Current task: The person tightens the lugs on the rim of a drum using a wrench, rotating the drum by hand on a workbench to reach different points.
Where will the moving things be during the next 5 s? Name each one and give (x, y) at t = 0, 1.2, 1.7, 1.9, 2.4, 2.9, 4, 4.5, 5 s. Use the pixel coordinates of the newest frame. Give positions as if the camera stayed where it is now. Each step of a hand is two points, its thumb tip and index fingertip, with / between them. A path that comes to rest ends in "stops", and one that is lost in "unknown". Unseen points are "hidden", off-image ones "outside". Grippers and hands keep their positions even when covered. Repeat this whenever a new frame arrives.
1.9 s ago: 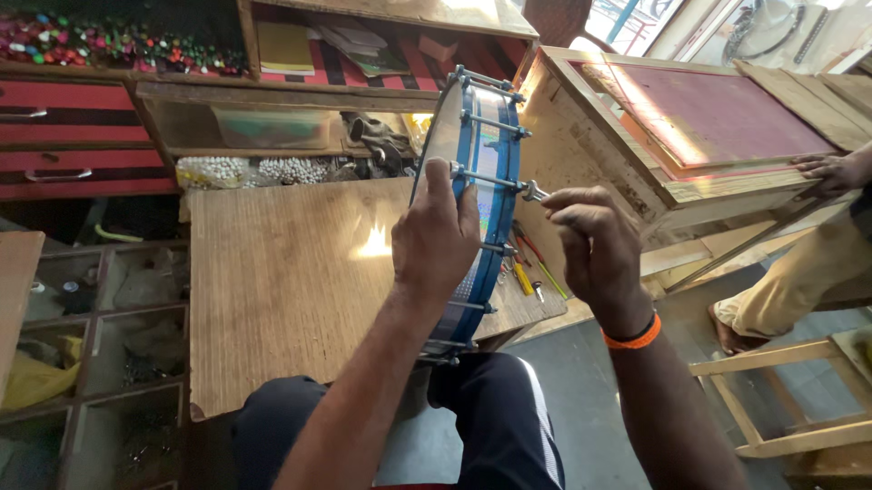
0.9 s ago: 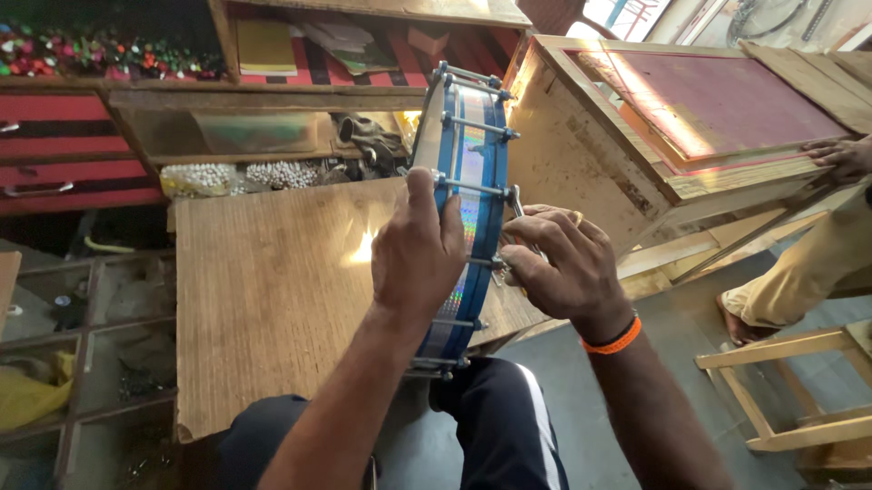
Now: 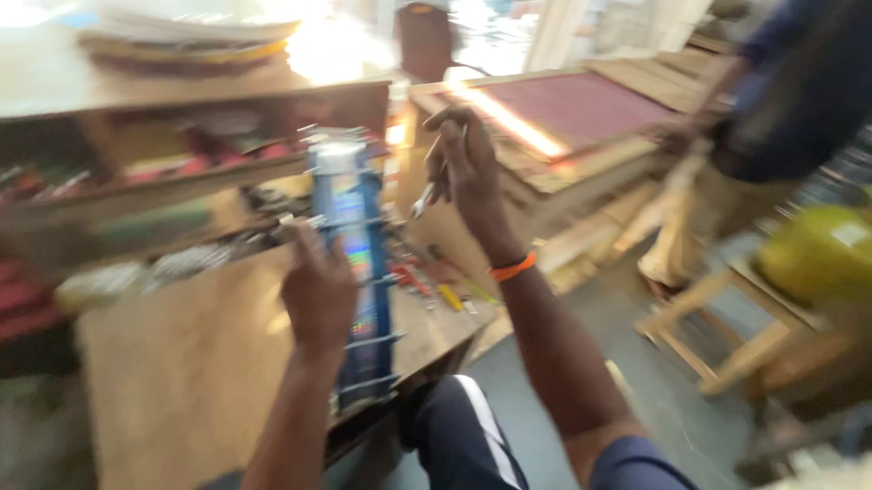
blue snare drum: (350, 265) (366, 252) (363, 250) (364, 249) (357, 253) (359, 299) (357, 286) (356, 264) (362, 239)
silver open-end wrench: (433, 188) (497, 367) hidden hidden hidden hidden hidden hidden hidden
left hand: (339, 235)/(293, 213) (349, 230)/(315, 220) (347, 228)/(317, 223) (348, 228)/(319, 221) (341, 223)/(313, 221) (335, 239)/(285, 216) (332, 217)/(292, 191) (321, 229)/(299, 226) (340, 218)/(309, 210)
right hand: (453, 132)/(437, 135) (488, 369)/(487, 368) (458, 388)/(448, 403) (433, 417)/(428, 429) (429, 443)/(420, 447) (405, 487)/(412, 482) outside outside (395, 472)/(387, 462)

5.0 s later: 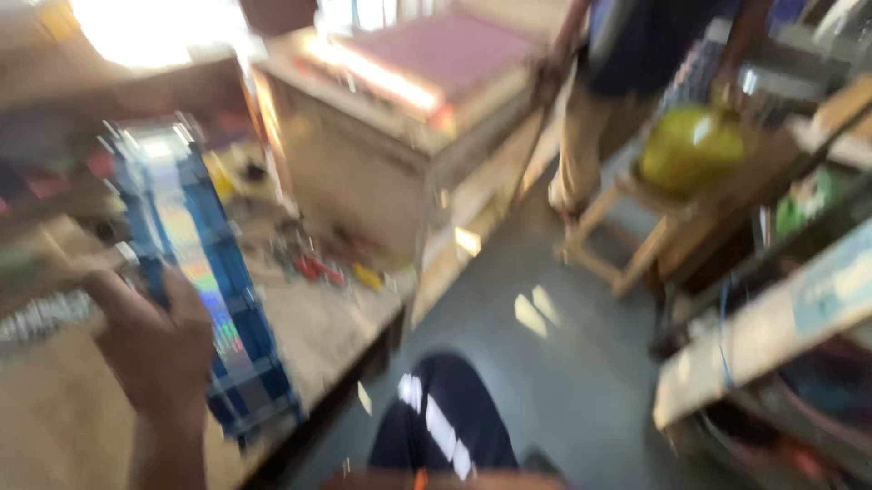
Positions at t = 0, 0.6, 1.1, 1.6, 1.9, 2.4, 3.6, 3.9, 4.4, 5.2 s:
blue snare drum: (202, 283) (199, 323) (179, 331) (166, 324) (164, 327) (164, 325) (194, 322) (199, 319) (186, 323) (176, 328)
silver open-end wrench: hidden hidden (375, 297) (257, 282) (233, 294) (221, 282) (304, 365) (309, 372) (291, 381) (269, 367)
left hand: (165, 268)/(119, 269) (168, 301)/(113, 291) (161, 323)/(104, 313) (171, 326)/(122, 319) (175, 329)/(124, 323) (176, 337)/(116, 313) (176, 327)/(123, 313) (179, 327)/(122, 310) (173, 331)/(118, 310) (181, 337)/(117, 319)
right hand: outside/(324, 488) (352, 463)/(337, 448) (378, 286)/(381, 274) (281, 284)/(272, 285) (258, 311)/(257, 303) (251, 284)/(244, 265) (310, 344)/(303, 340) (307, 370)/(305, 362) (304, 385)/(300, 378) (290, 394)/(286, 397)

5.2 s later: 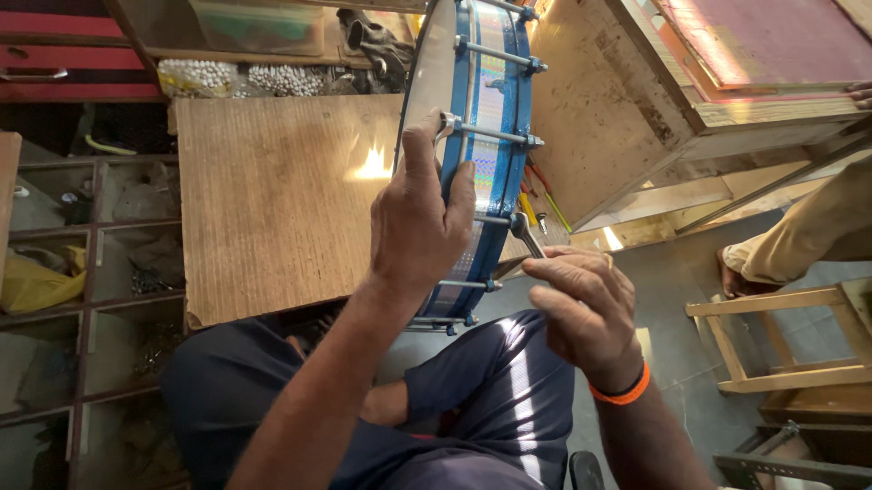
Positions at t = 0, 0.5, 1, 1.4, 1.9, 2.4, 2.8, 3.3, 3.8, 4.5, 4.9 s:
blue snare drum: (470, 157) (476, 160) (476, 171) (472, 172) (452, 173) (460, 183) (446, 164) (454, 154) (455, 156) (453, 154) (448, 169)
silver open-end wrench: (537, 250) (561, 194) (569, 178) (565, 179) (546, 182) (544, 105) (597, 108) (564, 148) (533, 170) (556, 62) (594, 175)
small silver spanner: (441, 133) (463, 140) (438, 146) (439, 212) hidden hidden hidden hidden hidden hidden hidden
left hand: (468, 167)/(433, 116) (470, 176)/(450, 128) (437, 155)/(434, 143) (435, 224)/(437, 201) (459, 246)/(422, 222) (447, 171)/(407, 153) (447, 134)/(415, 109) (453, 134)/(423, 102) (455, 139)/(425, 108) (453, 132)/(421, 102) (449, 152)/(414, 117)
right hand: (536, 286)/(542, 291) (590, 154)/(575, 156) (584, 111)/(567, 122) (582, 112)/(564, 125) (564, 120)/(547, 133) (564, 29)/(538, 52) (661, 96)/(658, 100) (586, 175)/(596, 170) (500, 233)/(512, 216) outside (679, 134)/(651, 137)

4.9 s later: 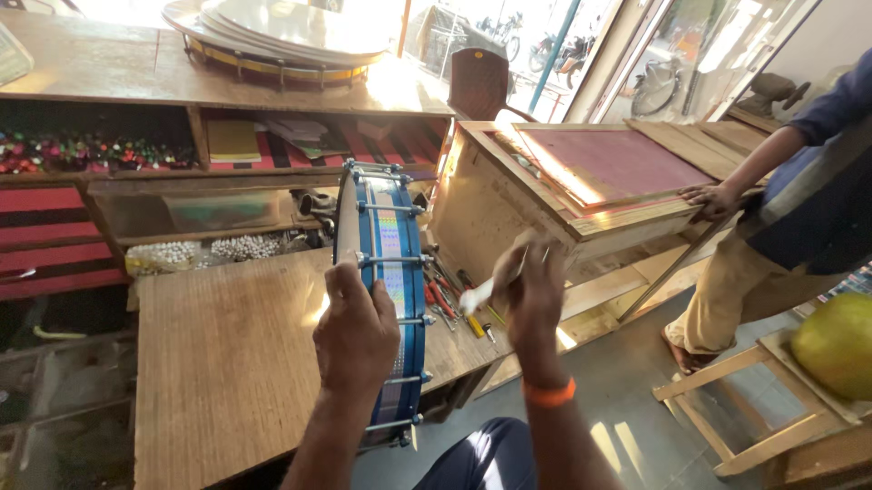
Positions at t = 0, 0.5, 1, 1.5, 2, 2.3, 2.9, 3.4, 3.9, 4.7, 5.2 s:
blue snare drum: (384, 297) (388, 296) (396, 290) (394, 284) (396, 298) (394, 271) (399, 289) (406, 279) (380, 293) (374, 288) (370, 287)
silver open-end wrench: (493, 283) (524, 305) (617, 305) (605, 301) (557, 312) (549, 335) (552, 328) (529, 315) (483, 265) (437, 291) (437, 287)
left hand: (382, 284)/(354, 264) (383, 281)/(357, 261) (386, 274)/(360, 247) (382, 272)/(356, 247) (383, 284)/(358, 261) (388, 280)/(364, 266) (389, 274)/(359, 248) (393, 282)/(365, 252) (373, 288)/(346, 264) (382, 286)/(351, 256) (381, 287)/(350, 256)
right hand: (537, 246)/(523, 251) (562, 300)/(555, 293) (643, 319)/(641, 312) (628, 310)/(635, 304) (586, 305)/(576, 293) (562, 324)/(545, 315) (571, 307)/(561, 305) (556, 297)/(546, 289) (507, 267)/(512, 256) (429, 341)/(429, 340) (433, 337)/(439, 333)

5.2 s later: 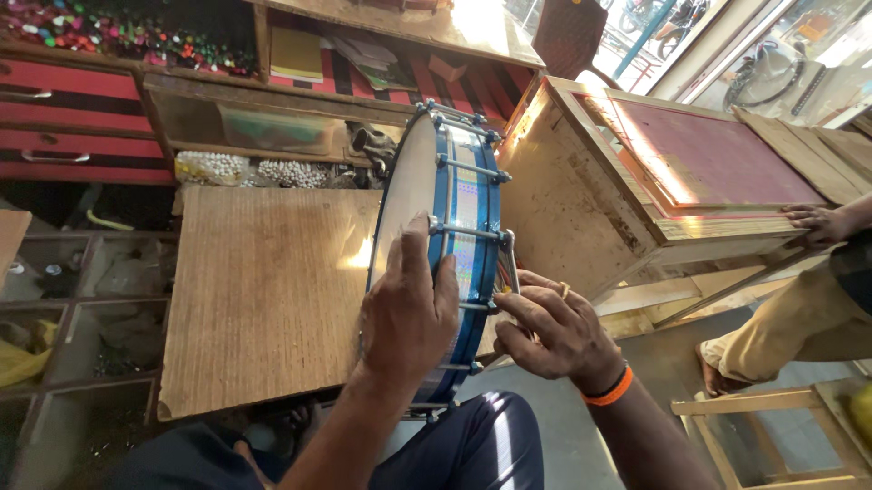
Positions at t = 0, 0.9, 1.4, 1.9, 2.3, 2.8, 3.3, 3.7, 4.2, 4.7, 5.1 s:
blue snare drum: (439, 256) (442, 260) (442, 257) (439, 253) (443, 257) (448, 276) (452, 252) (452, 265) (450, 250) stops
silver open-end wrench: (514, 272) (593, 229) (526, 258) (519, 262) (531, 247) (489, 402) (474, 391) (477, 393) (477, 381) (532, 342) (593, 298)
small silver spanner: hidden hidden hidden hidden hidden (400, 230) (429, 287) (422, 263) hidden hidden hidden
left hand: (450, 258)/(423, 215) (452, 257)/(424, 220) (451, 255)/(422, 217) (450, 259)/(421, 213) (451, 261)/(422, 225) (395, 250)/(403, 230) (418, 301)/(424, 280) (417, 270)/(423, 256) (456, 265)/(429, 253) (446, 252)/(421, 242) (452, 250)/(427, 233)
right hand: (497, 327)/(506, 325) (660, 211)/(641, 215) (537, 292)/(542, 296) (503, 305)/(523, 295) (537, 252)/(542, 248) (492, 387)/(476, 364) (469, 363)/(473, 367) (473, 354)/(470, 346) (469, 344)/(463, 342) (492, 337)/(482, 327) (618, 308)/(623, 302)

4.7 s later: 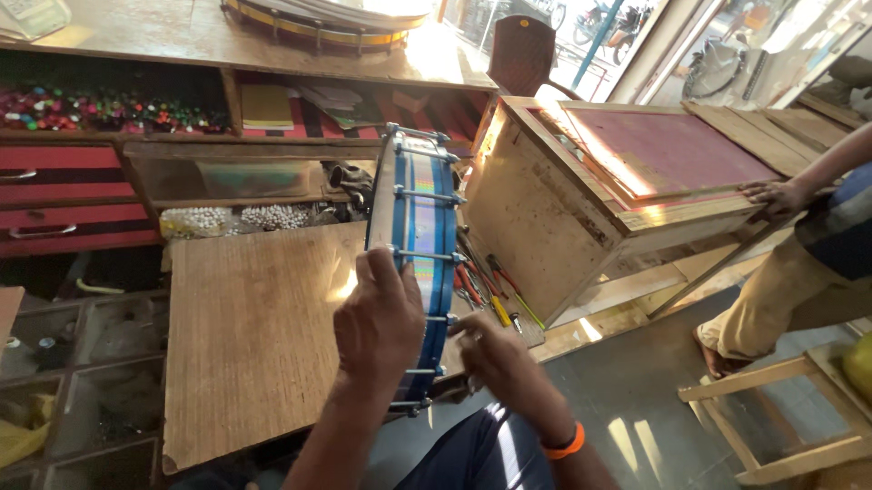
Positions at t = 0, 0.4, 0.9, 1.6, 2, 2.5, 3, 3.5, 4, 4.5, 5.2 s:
silver open-end wrench: (502, 339) (544, 288) (488, 272) (486, 229) (501, 223) (475, 263) (470, 265) (487, 219) (522, 269) (578, 303) hidden
left hand: (411, 267)/(387, 261) (416, 265)/(391, 253) (419, 264)/(392, 252) (421, 279)/(395, 267) (411, 254)/(383, 244) (414, 249)/(388, 242) (414, 257)/(391, 245) (411, 261)/(382, 246) stops
right hand: (468, 341)/(459, 334) (567, 293)/(570, 287) (496, 286)/(496, 286) (499, 181)/(482, 197) (549, 193)/(541, 206) (482, 298)/(485, 299) (467, 289)/(468, 286) (507, 174)/(502, 170) (529, 264)/(533, 249) (561, 296)/(557, 280) (548, 324)/(554, 309)

